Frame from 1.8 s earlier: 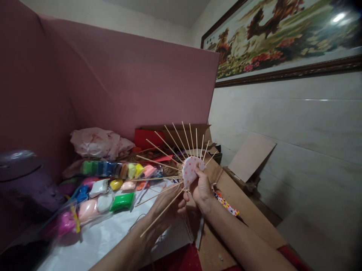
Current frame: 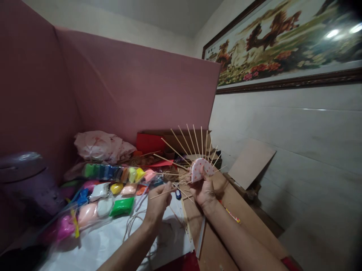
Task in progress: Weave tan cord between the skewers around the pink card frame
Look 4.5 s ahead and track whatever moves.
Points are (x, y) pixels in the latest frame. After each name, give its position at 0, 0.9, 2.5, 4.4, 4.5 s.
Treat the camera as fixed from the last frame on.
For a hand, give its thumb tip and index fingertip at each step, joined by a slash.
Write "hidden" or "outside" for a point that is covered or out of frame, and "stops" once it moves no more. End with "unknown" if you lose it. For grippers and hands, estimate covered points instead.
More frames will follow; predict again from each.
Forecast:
pink dotted card frame with skewers: (201, 169) (205, 167) (193, 172) (185, 175) (185, 175)
tan cord: (136, 224) (149, 246) (132, 228) (152, 243) (151, 243)
left hand: (173, 180)/(176, 192) (171, 198)/(167, 202) (178, 184)/(175, 184) (167, 182)/(169, 182) (164, 181)/(167, 180)
right hand: (202, 166)/(198, 165) (204, 164)/(200, 163) (191, 171)/(187, 171) (181, 180)/(181, 180) (179, 181)/(178, 182)

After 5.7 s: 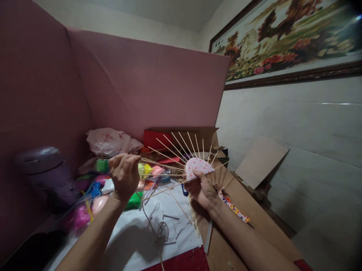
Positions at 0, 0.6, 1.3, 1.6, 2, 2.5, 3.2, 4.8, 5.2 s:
pink dotted card frame with skewers: (197, 168) (194, 170) (194, 170) (192, 171) (192, 172) (192, 173) (195, 170) (199, 169) (200, 169)
tan cord: (155, 224) (157, 231) (152, 227) (152, 231) (154, 233) (154, 234) (149, 227) stops
left hand: (139, 160)/(140, 159) (144, 164)/(145, 164) (168, 174)/(174, 169) (179, 178)/(180, 179) (180, 179)/(181, 180) (181, 179)/(182, 179) (172, 173)/(174, 173) (162, 167)/(167, 162) (161, 166)/(169, 166)
right hand: (193, 172)/(192, 171) (192, 176)/(187, 173) (192, 175)/(188, 172) (192, 176)/(188, 172) (192, 179)/(185, 174) (192, 178)/(187, 172) (195, 175)/(189, 170) (196, 174)/(195, 171) unknown

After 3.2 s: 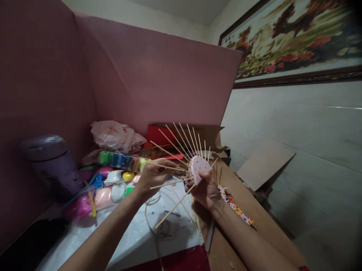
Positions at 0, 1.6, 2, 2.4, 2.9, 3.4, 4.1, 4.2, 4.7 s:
pink dotted card frame with skewers: (199, 168) (203, 167) (204, 168) (205, 168) (207, 167) (205, 168) (203, 167) (198, 170) (197, 170)
tan cord: (152, 222) (156, 223) (155, 225) (157, 223) (158, 225) (159, 226) (145, 227) (139, 223) (137, 216)
left hand: (176, 169)/(178, 169) (168, 162)/(173, 157) (166, 161)/(175, 161) (161, 164)/(172, 167) (161, 175)/(159, 179) (158, 168)/(160, 170) (158, 166)/(157, 171) (164, 170)/(161, 176) (173, 179)/(174, 176)

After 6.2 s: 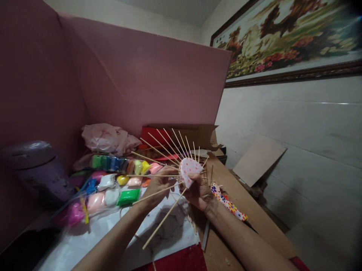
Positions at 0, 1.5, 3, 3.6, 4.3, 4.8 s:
pink dotted card frame with skewers: (190, 170) (191, 170) (192, 168) (187, 172) (189, 175) (204, 164)
tan cord: (139, 233) (145, 236) (151, 226) (152, 229) (157, 231) (162, 232)
left hand: (181, 180)/(183, 173) (180, 180)/(181, 182) (140, 159)/(141, 158) (141, 165)/(144, 164) unknown
right hand: (188, 175)/(184, 172) (188, 177)/(186, 173) (189, 173)/(189, 173) (186, 181)/(182, 179) (185, 185)/(182, 184) (193, 169)/(195, 168)

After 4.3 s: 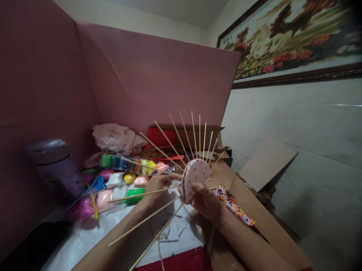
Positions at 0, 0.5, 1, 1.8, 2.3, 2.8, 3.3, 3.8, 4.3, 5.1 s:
pink dotted card frame with skewers: (195, 176) (211, 165) (179, 177) (159, 180) (153, 184) (149, 182) (147, 179) (153, 181) (150, 179) (147, 174)
tan cord: (163, 229) (168, 231) (168, 227) (192, 211) (191, 220) (198, 223) (196, 222) (198, 225) (197, 220) (197, 223)
right hand: (192, 185)/(188, 184) (199, 170)/(201, 169) (187, 184)/(189, 173) (190, 172)/(190, 176) (206, 163)/(209, 170) (206, 164)/(209, 171) (186, 193)/(193, 194) (185, 190)/(190, 194) (207, 163)/(208, 171) (185, 192)/(192, 195)

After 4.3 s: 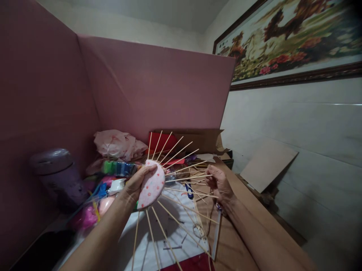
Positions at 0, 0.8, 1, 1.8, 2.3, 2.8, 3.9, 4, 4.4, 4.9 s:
pink dotted card frame with skewers: (152, 185) (148, 181) (154, 181) (162, 188) (165, 189) (167, 191) (170, 179) (170, 180) (164, 177) (157, 173)
tan cord: (200, 226) (200, 229) (200, 237) (205, 238) (207, 242) (210, 249) (211, 248) (211, 248) (207, 239) (210, 220)
left hand: (157, 169)/(160, 170) (151, 164)/(153, 163) (155, 163)/(160, 160) (162, 167)/(165, 166) (163, 167)/(167, 167) (167, 173)/(172, 170) (167, 165)/(174, 165) (167, 165)/(174, 166) (168, 173)/(170, 169) (163, 170)/(163, 166)
right hand: (208, 167)/(209, 175) (187, 197)/(194, 200) (183, 210)/(189, 210) (185, 194)/(177, 192) (181, 193)/(182, 198) (178, 194)/(175, 198) (185, 183)/(180, 188) (185, 183)/(180, 189) (186, 183)/(186, 193) (213, 164)/(214, 173)

